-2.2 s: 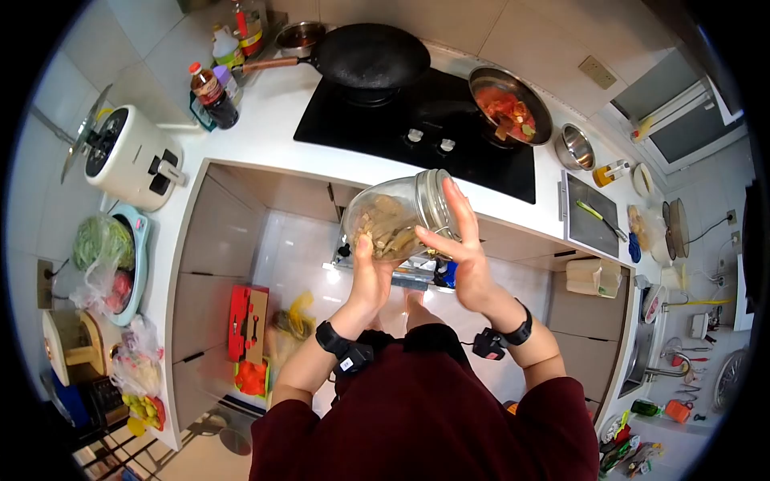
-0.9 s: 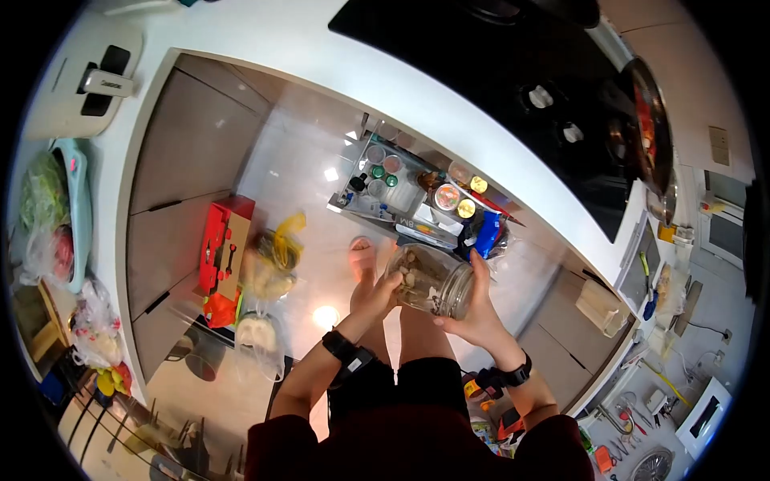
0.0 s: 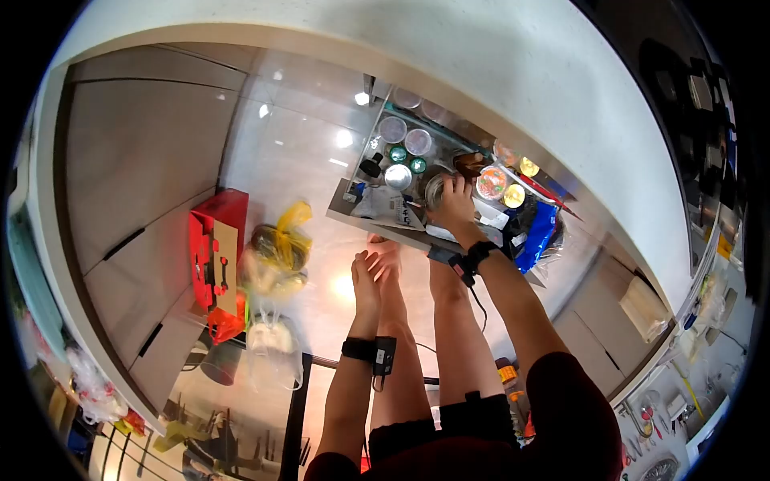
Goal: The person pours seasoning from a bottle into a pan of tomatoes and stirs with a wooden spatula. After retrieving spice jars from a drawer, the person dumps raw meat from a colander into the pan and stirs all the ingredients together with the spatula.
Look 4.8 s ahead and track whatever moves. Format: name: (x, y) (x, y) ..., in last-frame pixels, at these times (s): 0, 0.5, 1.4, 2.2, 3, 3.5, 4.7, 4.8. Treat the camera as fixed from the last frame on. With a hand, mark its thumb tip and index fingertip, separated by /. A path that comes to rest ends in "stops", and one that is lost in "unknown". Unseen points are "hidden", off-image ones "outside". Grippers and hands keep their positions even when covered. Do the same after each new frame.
glass spice jar: (438, 189) (456, 203) hidden hidden hidden hidden hidden hidden
pull-out spice drawer: (439, 192) (450, 196) (544, 202) stops
left hand: (357, 254)/(368, 250) (350, 323)/(353, 305) (638, 397)/(635, 379) (671, 380)/(668, 373) (666, 357)/(662, 351) (666, 357)/(664, 354) unknown
right hand: (428, 213)/(444, 173) (496, 278)/(510, 242) (608, 419)/(615, 412) (644, 407)/(644, 403) (643, 382)/(642, 378) (639, 384)/(638, 381) (680, 375)/(675, 370) (690, 366)/(685, 359)

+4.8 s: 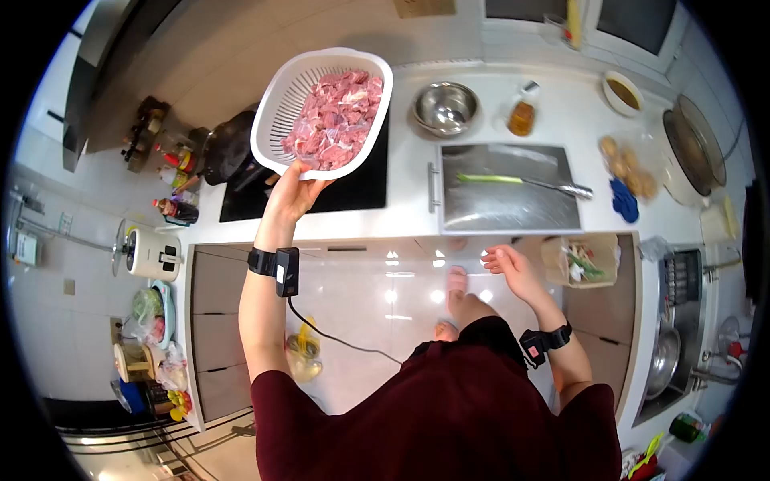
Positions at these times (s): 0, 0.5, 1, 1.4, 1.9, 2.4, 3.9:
white plastic colander: (322, 114) (255, 116) (279, 102) (295, 98) (294, 98) (302, 84) (279, 92)
raw meat pieces: (334, 119) (266, 124) (290, 111) (304, 107) (305, 107) (318, 120) (333, 132)
wooden spatula: (289, 164) (289, 164) (299, 151) (327, 133) (326, 133) (320, 127) (331, 132)
left hand: (308, 162)/(314, 150) (245, 145)/(254, 147) (265, 129)/(271, 128) (276, 118)/(280, 119) (275, 117)/(274, 113) (277, 109)/(275, 92) (276, 130)/(291, 126)
right hand: (497, 250)/(486, 252) (297, 192)/(301, 204) (294, 169)/(293, 172) (339, 157)/(339, 151) (343, 152)/(341, 147) (331, 141)/(332, 135) (347, 176)/(348, 152)

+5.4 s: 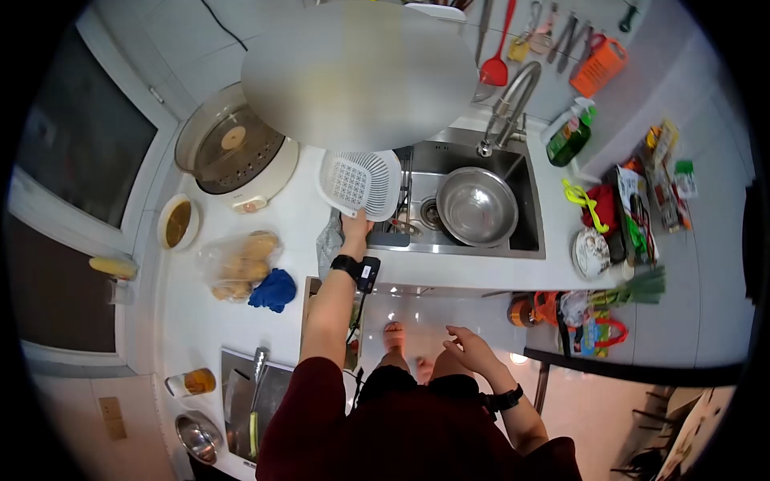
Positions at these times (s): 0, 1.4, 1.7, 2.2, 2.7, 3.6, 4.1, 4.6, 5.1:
white plastic colander: (360, 182) (352, 208) stops
left hand: (363, 206)/(358, 200) outside outside outside stops
right hand: (445, 344)/(449, 328) outside outside outside outside outside outside outside outside

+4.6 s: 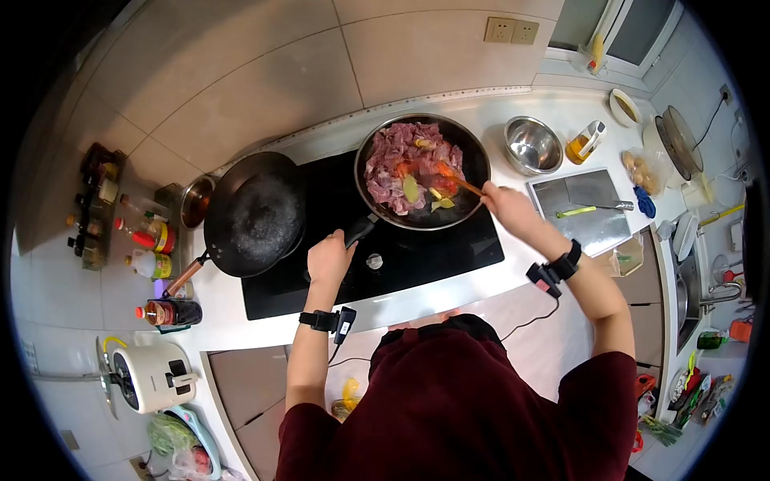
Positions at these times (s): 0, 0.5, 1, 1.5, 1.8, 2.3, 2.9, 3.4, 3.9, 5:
raw meat pieces: (410, 165) (415, 168) (408, 171) (413, 177) (414, 175) (412, 176) (412, 176) (411, 177) (425, 187) (419, 178)
wooden spatula: (463, 184) (488, 145) (462, 167) (455, 163) (486, 157) (453, 181) (447, 154) (424, 118) (450, 150) (462, 172)
right hand: (483, 199)/(489, 193) (517, 142)/(522, 153) (469, 159)/(478, 172) (491, 154)/(497, 160) (517, 153)/(516, 157) (463, 189)/(461, 177) (474, 161)/(475, 151) (450, 117)/(452, 113) (468, 145)/(476, 145) (473, 180)/(472, 170)

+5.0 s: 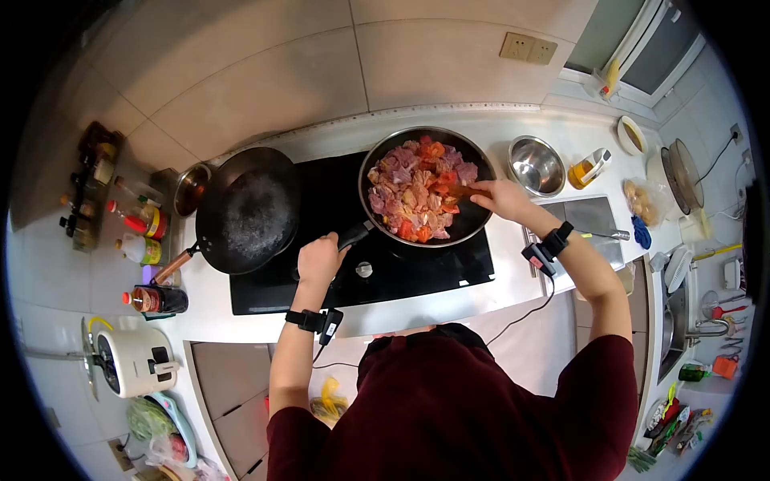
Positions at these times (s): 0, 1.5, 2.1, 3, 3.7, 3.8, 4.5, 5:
wooden spatula: (463, 190) (457, 190) (460, 186) (416, 137) (473, 153) (493, 164) (459, 184) (456, 152)
right hand: (473, 199)/(473, 187) (492, 194)/(492, 185) (477, 197)/(477, 186) (458, 135)/(456, 132) (508, 157)/(505, 155) (514, 158)/(511, 156) (469, 189)/(463, 185) (471, 155)/(467, 152)

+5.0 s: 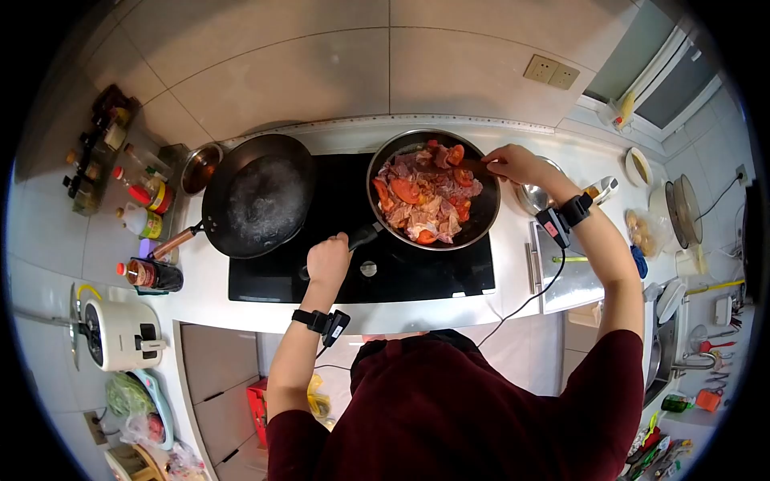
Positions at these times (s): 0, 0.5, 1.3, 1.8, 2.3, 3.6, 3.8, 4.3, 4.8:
wooden spatula: (475, 164) (493, 163) (469, 189) (457, 185) (484, 233) (464, 166) (446, 159) (481, 173) (477, 222)
right hand: (490, 168)/(485, 165) (518, 165)/(518, 162) (489, 192)/(484, 187) (492, 191)/(487, 181) (516, 243)/(508, 236) (494, 180)/(479, 168) (468, 170)/(456, 161) (516, 179)/(507, 174) (486, 221)/(477, 221)

